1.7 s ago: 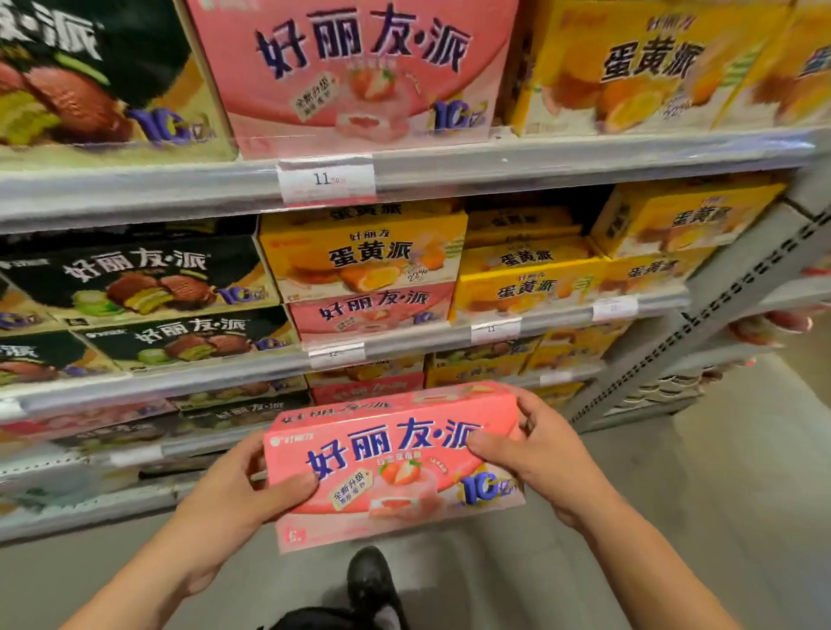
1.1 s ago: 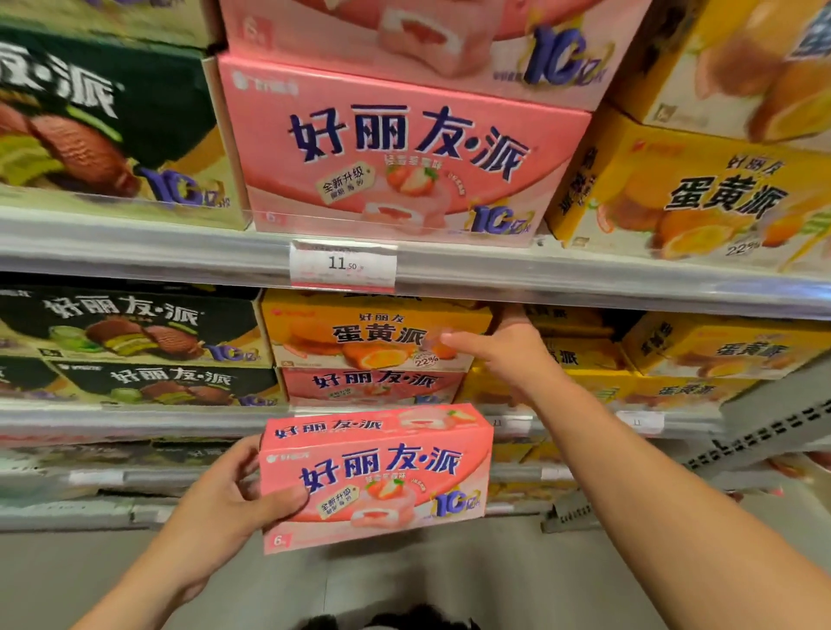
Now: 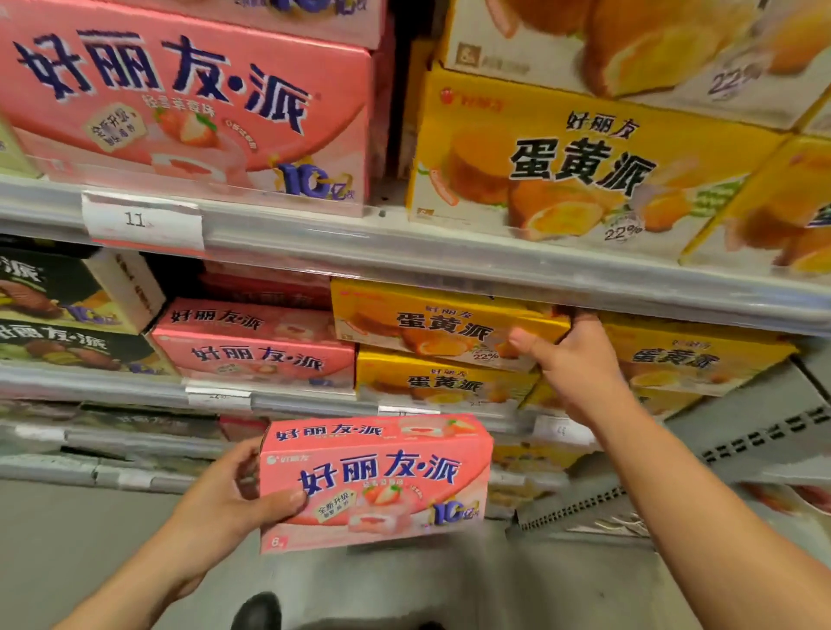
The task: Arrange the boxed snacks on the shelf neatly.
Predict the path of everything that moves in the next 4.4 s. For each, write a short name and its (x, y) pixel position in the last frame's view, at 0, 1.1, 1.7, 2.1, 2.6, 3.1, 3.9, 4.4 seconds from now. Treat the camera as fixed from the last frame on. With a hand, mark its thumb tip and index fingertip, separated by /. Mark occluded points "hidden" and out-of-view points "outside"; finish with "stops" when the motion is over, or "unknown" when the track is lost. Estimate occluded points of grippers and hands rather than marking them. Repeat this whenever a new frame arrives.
pink strawberry pie box: (377, 483) (417, 526) (418, 496) (380, 508) (234, 453) (232, 324) (249, 305) (245, 304)
yellow egg-yolk pie box: (448, 327) (459, 328) (464, 330) (480, 332) stops
left hand: (305, 513)/(292, 450) (360, 589)/(323, 509) (351, 544)/(323, 485) (313, 561)/(279, 487) (139, 495)/(138, 416) (105, 352)/(105, 318) (161, 314)/(167, 267) (161, 308)/(162, 273)
right hand: (502, 332)/(527, 314) (499, 328)/(507, 319) (499, 342)/(503, 312) (441, 507)/(412, 422) (262, 463)/(264, 388) (263, 347)/(278, 293) (275, 298)/(283, 286) (290, 295)/(285, 302)

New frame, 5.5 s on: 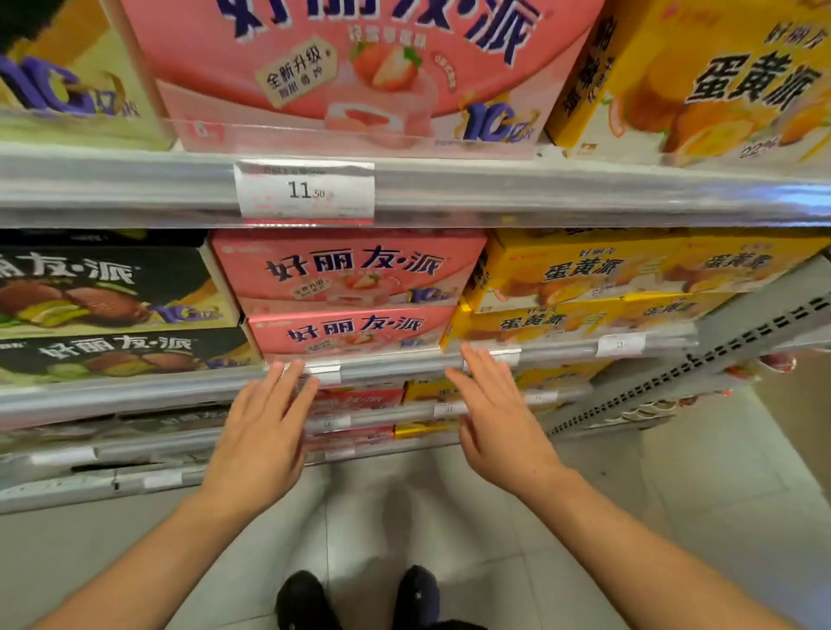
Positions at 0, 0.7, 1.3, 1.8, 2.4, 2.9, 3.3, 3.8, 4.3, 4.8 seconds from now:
yellow egg-yolk pie box: hidden hidden (357, 383) (357, 383) (340, 370) (367, 412) (395, 434) (369, 459) (344, 452) (386, 407)
dark green matcha pie box: hidden hidden (489, 381) (489, 381) (489, 381) (489, 381) (489, 381) (467, 371) (476, 376) (510, 459)
left hand: (292, 455)/(304, 390) (303, 443)/(303, 373) (309, 403)/(306, 356) (338, 418)/(341, 388) (328, 399)/(320, 371) (342, 429)/(338, 401) (358, 467)/(336, 426) (330, 489)/(319, 458) (305, 486)/(284, 448) (351, 431)/(337, 400)
right hand: (467, 414)/(449, 366) (455, 411)/(443, 356) (435, 406)/(444, 358) (440, 390)/(448, 355) (439, 394)/(447, 356) (405, 446)/(437, 390) (444, 456)/(445, 425) (458, 382)/(474, 332) (465, 388)/(482, 346) (501, 479)/(509, 429)

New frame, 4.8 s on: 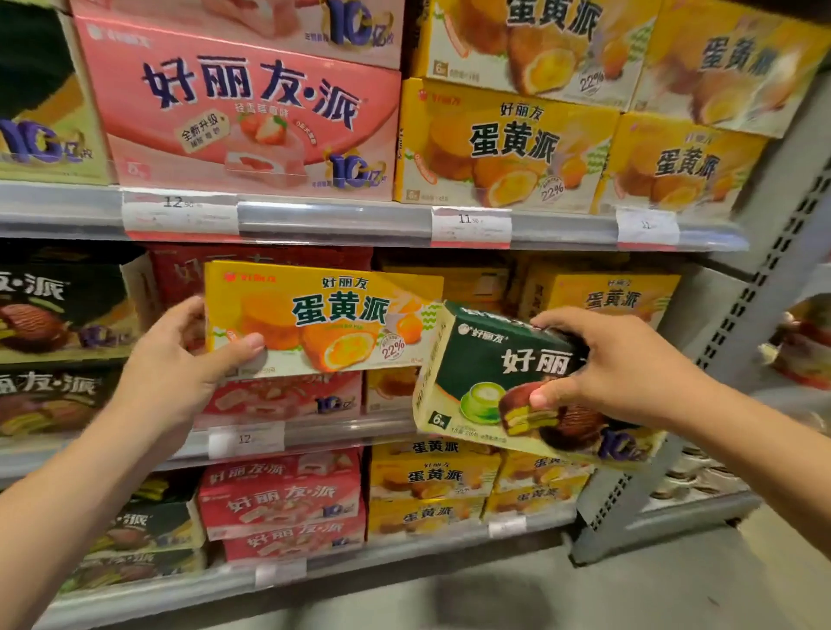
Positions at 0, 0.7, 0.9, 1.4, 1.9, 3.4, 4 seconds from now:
yellow egg-yolk pie box: (325, 318) (445, 303) (446, 304) (459, 302) stops
dark green matcha pie box: (539, 387) (594, 449) (593, 443) (498, 412) (144, 285) hidden hidden
left hand: (258, 340)/(243, 299) (405, 317)/(377, 301) (406, 325)/(378, 301) (438, 402)/(411, 337) outside unknown
right hand: (530, 411)/(523, 327) (595, 469)/(590, 379) (594, 463)/(587, 379) (494, 436)/(481, 350) (232, 238)/(258, 261) outside outside

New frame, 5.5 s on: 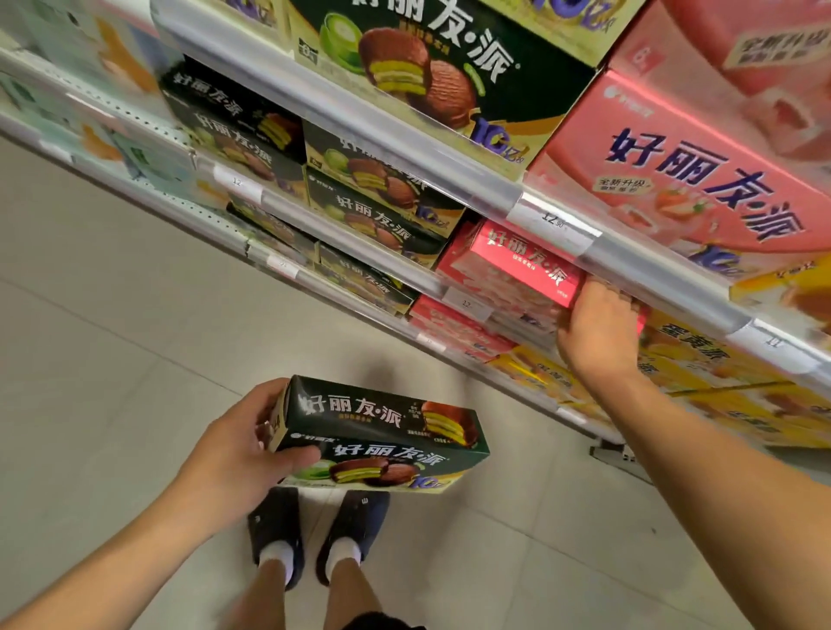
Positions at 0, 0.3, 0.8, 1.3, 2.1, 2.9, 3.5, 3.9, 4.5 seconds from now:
dark green matcha pie box: (377, 439) (386, 437) (376, 412) (348, 406) (23, 207) (166, 69) (179, 76) (177, 74) (193, 83)
pink strawberry pie box: (532, 275) (519, 261) (521, 257) (522, 269) stops
left hand: (315, 458)/(308, 389) (330, 462)/(324, 395) (326, 438)/(313, 374) (294, 433)/(274, 363) outside (94, 98)/(82, 13) (118, 99)/(122, 27) (133, 91)/(134, 23) (159, 112)/(161, 55)
right hand: (572, 318)/(583, 303) (575, 293)/(577, 297) (577, 296)/(574, 311) (468, 321)/(492, 272) (96, 243)/(117, 179) (241, 122)/(247, 110) (235, 117)/(242, 102) (232, 98)/(237, 100) (232, 119)/(235, 113)

